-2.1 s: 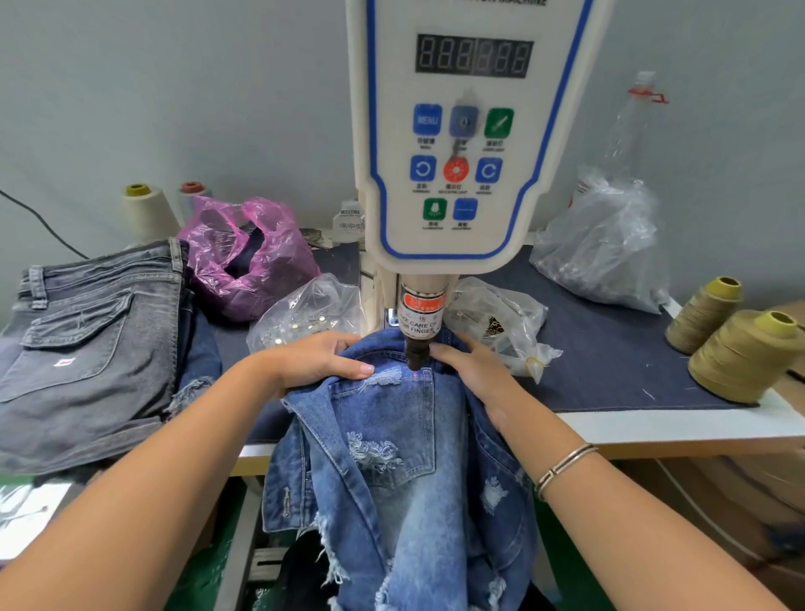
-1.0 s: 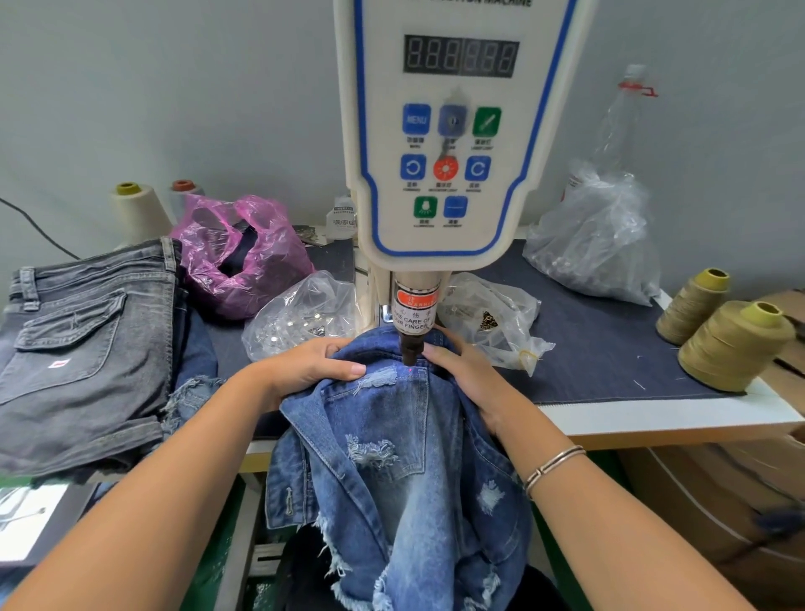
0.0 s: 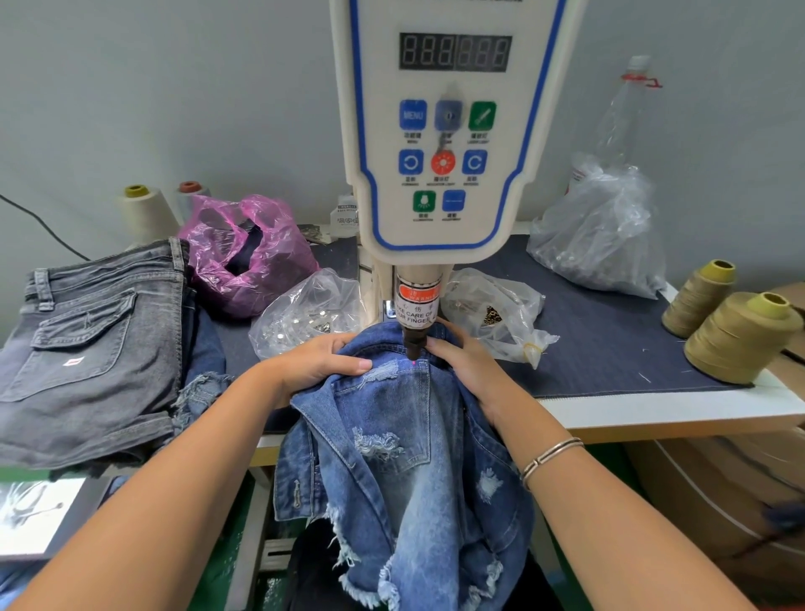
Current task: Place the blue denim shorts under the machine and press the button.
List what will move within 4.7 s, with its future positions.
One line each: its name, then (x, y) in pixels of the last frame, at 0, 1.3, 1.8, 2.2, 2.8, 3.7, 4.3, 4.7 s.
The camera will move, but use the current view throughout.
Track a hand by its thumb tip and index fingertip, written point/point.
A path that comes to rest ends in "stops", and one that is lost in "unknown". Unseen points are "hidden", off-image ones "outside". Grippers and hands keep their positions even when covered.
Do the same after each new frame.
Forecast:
right hand: (422, 343)/(422, 321) (421, 341)/(422, 320) (421, 341)/(420, 320) (432, 343)/(421, 337) (501, 312)/(497, 311) (491, 317)/(489, 315) stops

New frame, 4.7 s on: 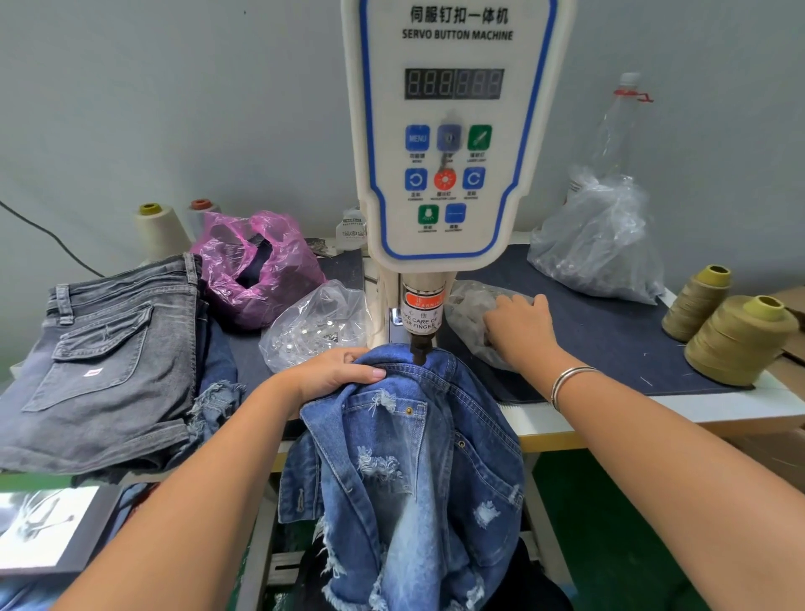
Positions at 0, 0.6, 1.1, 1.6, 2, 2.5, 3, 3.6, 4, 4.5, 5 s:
blue denim shorts: (405, 476) (403, 475) (380, 500) (381, 505) (376, 506) (377, 503) (364, 525) (366, 504) (363, 510) (361, 519) (360, 517)
small brass rivet cap: hidden (502, 323) (430, 360) (420, 363) (419, 362) (420, 361) hidden hidden hidden hidden hidden
left hand: (389, 378)/(397, 367) (387, 377)/(398, 367) (422, 384)/(379, 408) (394, 391)/(387, 399) (393, 383)/(379, 400) (390, 383)/(376, 399) (357, 394)/(361, 413) (364, 382)/(369, 389) (368, 371)/(378, 361) (357, 383)/(357, 356) (364, 379)/(370, 363)
right hand: (498, 328)/(494, 326) (494, 325)/(500, 322) (439, 366)/(430, 359) (420, 365)/(414, 372) (413, 364)/(409, 371) (425, 364)/(415, 365) (337, 363)/(309, 363) (347, 340)/(343, 337) (336, 331)/(329, 328) (324, 336)/(317, 338) (332, 337)/(323, 333)

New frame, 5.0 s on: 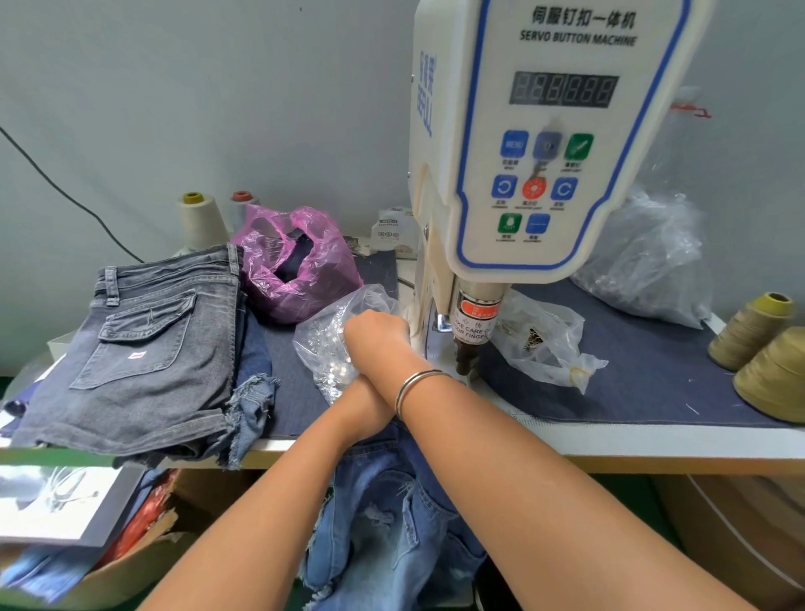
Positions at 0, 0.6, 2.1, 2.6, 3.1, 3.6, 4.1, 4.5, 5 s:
blue denim shorts: (387, 523) (394, 524) (425, 507) (423, 505) (422, 511) (421, 514) (420, 522) (428, 522) (461, 522)
left hand: (398, 382)/(404, 367) (398, 383)/(413, 376) (457, 372)/(463, 384) (453, 370)/(459, 380) (437, 369)/(445, 376) (437, 371)/(444, 377) (438, 373)/(446, 381) (454, 343)/(453, 359) (440, 420)/(445, 406)
right hand: (368, 338)/(357, 333) (376, 331)/(363, 336) (459, 378)/(467, 370) (471, 371)/(466, 373) (460, 380)/(463, 381) (459, 382)/(458, 379) (470, 435)/(469, 399) (463, 464)/(455, 464) (499, 408)/(472, 408)

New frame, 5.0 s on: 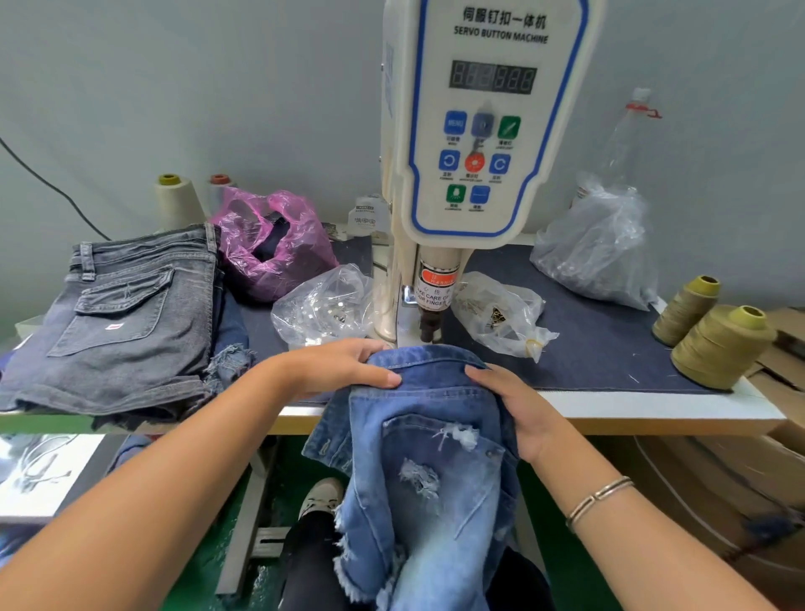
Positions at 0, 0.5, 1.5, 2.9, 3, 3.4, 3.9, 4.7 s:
blue denim shorts: (421, 472) (422, 454) (433, 444) (430, 450) (431, 450) (427, 452) stops
left hand: (405, 383)/(411, 373) (400, 381)/(404, 375) (410, 354)/(418, 324) (418, 351)/(411, 332) (414, 348)/(410, 335) (413, 348)/(411, 337) (415, 353)/(411, 342) (410, 352)/(403, 339)
right hand: (458, 371)/(434, 373) (461, 354)/(448, 353) (474, 333)/(458, 338) (467, 350)/(455, 353) (465, 350)/(455, 354) (463, 355)/(456, 358) stops

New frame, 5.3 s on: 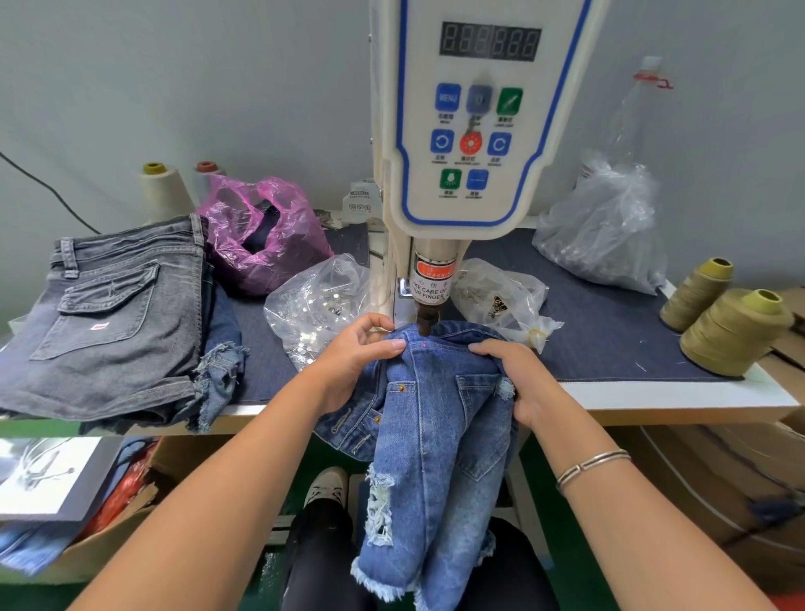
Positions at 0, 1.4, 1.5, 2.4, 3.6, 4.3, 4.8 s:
blue denim shorts: (428, 451) (426, 451) (426, 450) (416, 464) (356, 422) (401, 390) (398, 432)
small brass rivet cap: hidden (421, 347) (421, 345) (392, 366) hidden hidden hidden
left hand: (405, 346)/(396, 330) (405, 347)/(394, 333) (409, 349)/(393, 333) (405, 341)/(412, 354) (259, 194)/(242, 179) (285, 234)/(262, 225) (279, 240)/(277, 246)
right hand: (463, 347)/(458, 348) (465, 348)/(458, 348) (463, 347)/(455, 347) (466, 344)/(437, 362) (505, 405)/(538, 406) (552, 338)/(570, 324) (532, 328)/(522, 314)

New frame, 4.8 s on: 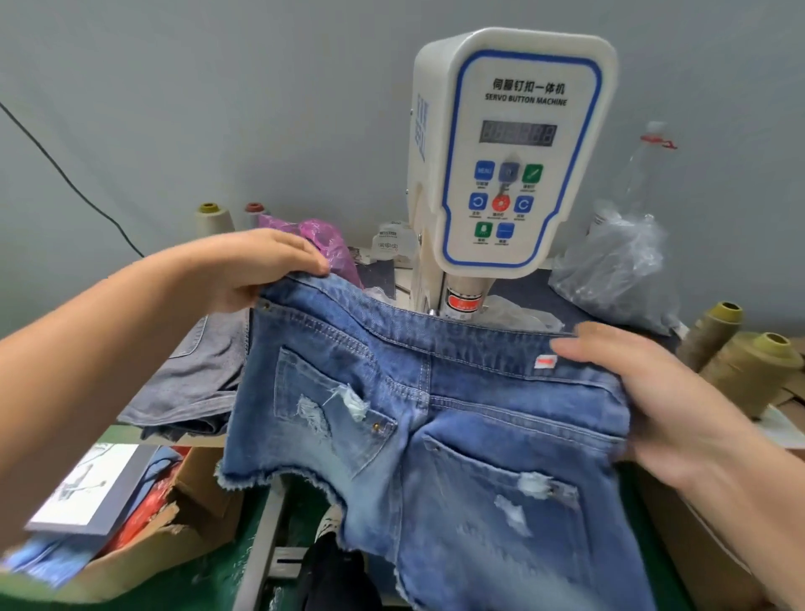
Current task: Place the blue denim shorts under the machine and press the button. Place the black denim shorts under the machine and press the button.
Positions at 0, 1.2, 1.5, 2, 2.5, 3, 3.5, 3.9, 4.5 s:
blue denim shorts: (434, 441) (292, 354) (237, 310) (178, 340) (158, 331) stops
small silver rivet tack: hidden hidden hidden hidden hidden hidden hidden (358, 339) (443, 358)
left hand: (329, 274)/(329, 278) (201, 192)/(234, 201) (155, 184)/(136, 152) (216, 309)/(195, 288) (364, 333)/(378, 335) (338, 353)/(353, 358) (349, 342)/(354, 346) (354, 335)/(353, 345) (441, 360)/(448, 358)
right hand: (551, 352)/(542, 342) (339, 341)/(336, 338) (289, 238)/(274, 241) (259, 368)/(251, 354) (454, 414)/(434, 410) (500, 384)/(485, 379) stops

